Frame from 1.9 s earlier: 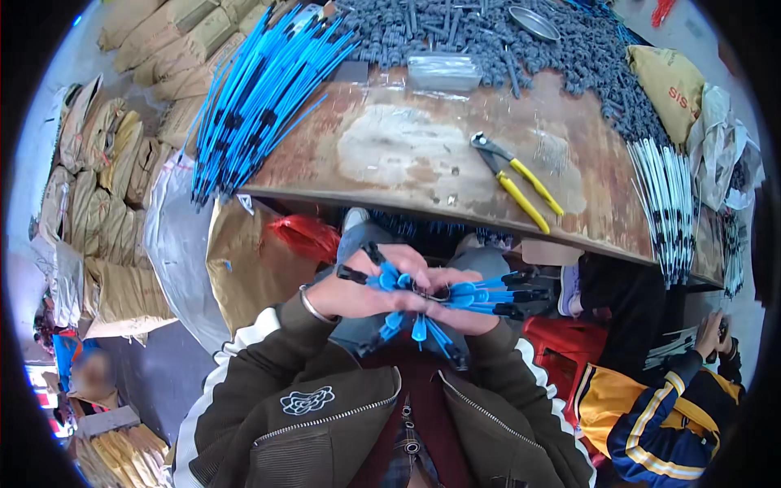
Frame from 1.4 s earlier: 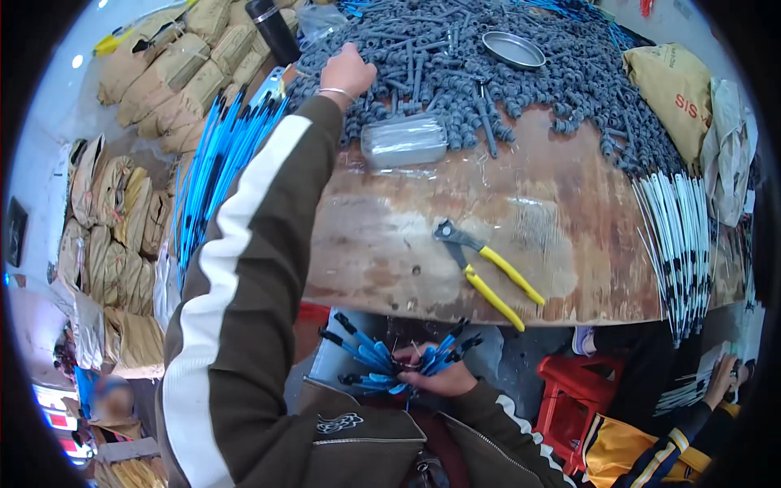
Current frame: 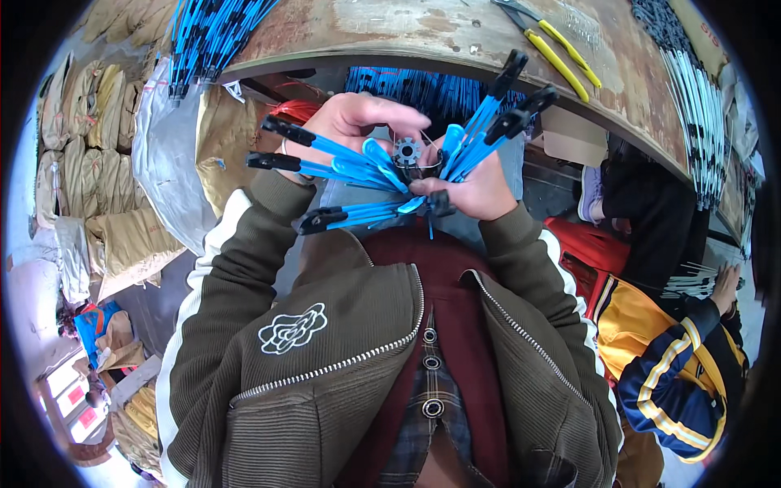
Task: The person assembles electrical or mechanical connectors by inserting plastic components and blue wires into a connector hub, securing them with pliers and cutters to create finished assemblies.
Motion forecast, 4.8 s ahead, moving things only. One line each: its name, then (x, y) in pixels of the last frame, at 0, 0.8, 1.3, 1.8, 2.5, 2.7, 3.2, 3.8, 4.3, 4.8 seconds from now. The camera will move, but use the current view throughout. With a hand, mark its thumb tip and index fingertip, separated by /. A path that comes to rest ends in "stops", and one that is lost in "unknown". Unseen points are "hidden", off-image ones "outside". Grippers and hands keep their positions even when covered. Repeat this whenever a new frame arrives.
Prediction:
bundle of blue ribs with black tips: (412, 181) (423, 157) (422, 164) (422, 156) (432, 195) (439, 193) (436, 193) (433, 189) (432, 161) (413, 173)
grey plastic hub: (406, 152) (422, 140) (418, 152) (419, 152) (438, 176) (443, 173) (439, 180) (434, 179) (433, 156) (421, 165)
left hand: (394, 158)/(424, 122) (383, 135)/(422, 122) (406, 192)/(418, 142) (418, 170)/(421, 145) (432, 193)/(441, 168) (435, 193)/(442, 165) (432, 197)/(439, 162) (427, 170)/(449, 123) (405, 185)/(407, 145) (422, 184)/(420, 146)
right hand: (415, 193)/(427, 165) (422, 177)/(443, 142) (418, 188)/(434, 148) (425, 192)/(435, 157) (446, 205)/(456, 185) (443, 200)/(457, 175) (441, 205)/(446, 168) (440, 207)/(414, 158) (424, 184)/(435, 136) (419, 192)/(423, 134)

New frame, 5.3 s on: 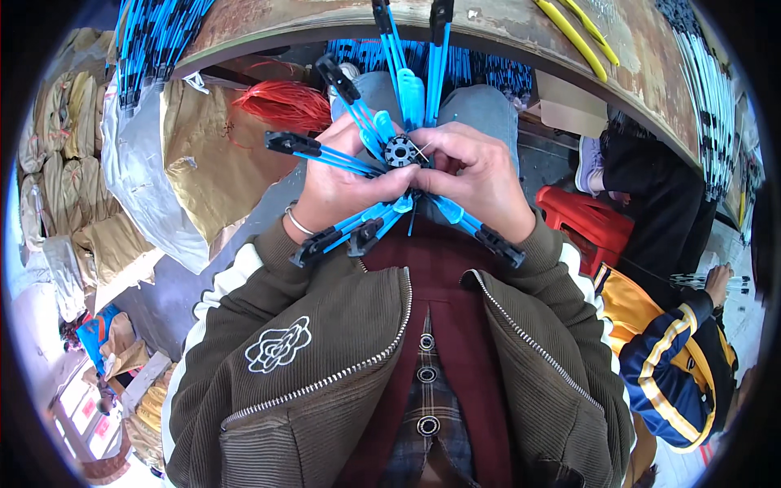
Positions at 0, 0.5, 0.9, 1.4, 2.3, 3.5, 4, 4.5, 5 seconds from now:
bundle of blue ribs with black tips: (398, 159) (400, 157) (426, 133) (446, 122) (443, 145) (442, 122) (440, 125) (420, 130) (422, 144)
grey plastic hub: (399, 151) (401, 153) (413, 147) (427, 139) (426, 157) (428, 136) (427, 144) (412, 150) (410, 148)
left hand: (409, 174)/(396, 142) (417, 173)/(405, 138) (432, 165)/(424, 128) (456, 168)/(440, 141) (447, 173)/(429, 155) (447, 151)/(435, 138) (445, 163)/(435, 142) (416, 180)/(421, 141) (434, 168)/(430, 145)
right hand: (415, 179)/(415, 138) (419, 176)/(416, 153) (438, 166)/(432, 153) (444, 162)/(440, 152) (440, 171)/(435, 163) (454, 140)/(451, 132) (464, 142)/(454, 136) (470, 149)/(452, 148) (556, 97)/(555, 82)

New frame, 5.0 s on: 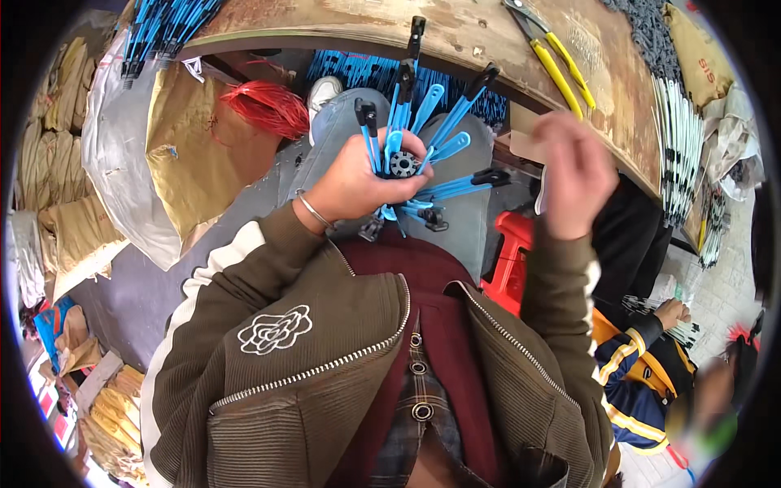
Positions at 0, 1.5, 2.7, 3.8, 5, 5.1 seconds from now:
bundle of blue ribs with black tips: (415, 161) (432, 192) (434, 206) (411, 169) (424, 183) (424, 185)
grey plastic hub: (403, 163) (418, 188) (419, 199) (397, 170) (408, 183) (408, 185)
yellow-handled cutting pliers: (547, 46) (536, 243) (468, 238) (461, 198) (457, 205) (457, 207)
left hand: (423, 184)/(422, 163) (426, 214)/(432, 193) (433, 229)/(439, 200) (414, 206)/(424, 173) (424, 213)/(423, 183) (424, 215)/(423, 185)
right hand: (541, 133)/(542, 120) (485, 280)/(488, 238) (485, 267)/(472, 218) (471, 249)/(476, 187) (475, 247)/(470, 193) (478, 246)/(472, 194)

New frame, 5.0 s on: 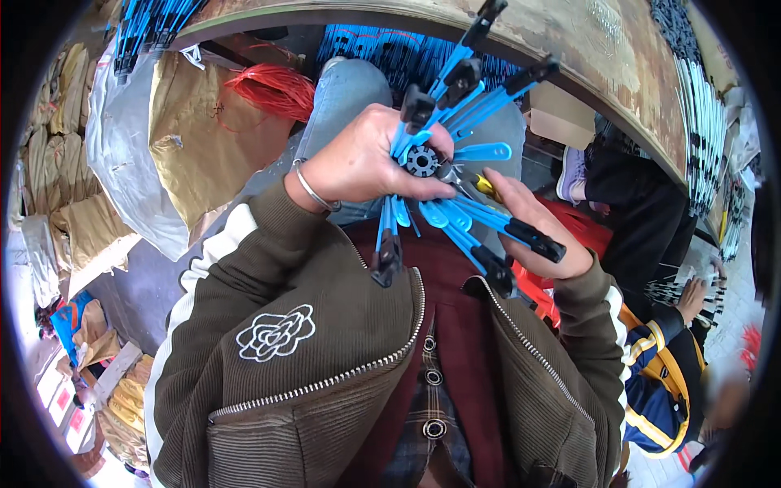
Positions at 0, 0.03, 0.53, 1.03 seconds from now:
bundle of blue ribs with black tips: (439, 161) (440, 163) (416, 179) (424, 90)
grey plastic hub: (422, 161) (421, 163) (399, 178) (407, 102)
yellow-handled cutting pliers: (476, 185) (477, 187) (475, 207) (517, 155)
left hand: (440, 193)/(439, 161) (440, 195)/(439, 163) (421, 206)/(431, 173) (432, 129)/(427, 100)
right hand: (496, 230)/(490, 172) (499, 230)/(492, 173) (500, 227)/(491, 193) (522, 185)/(519, 150)

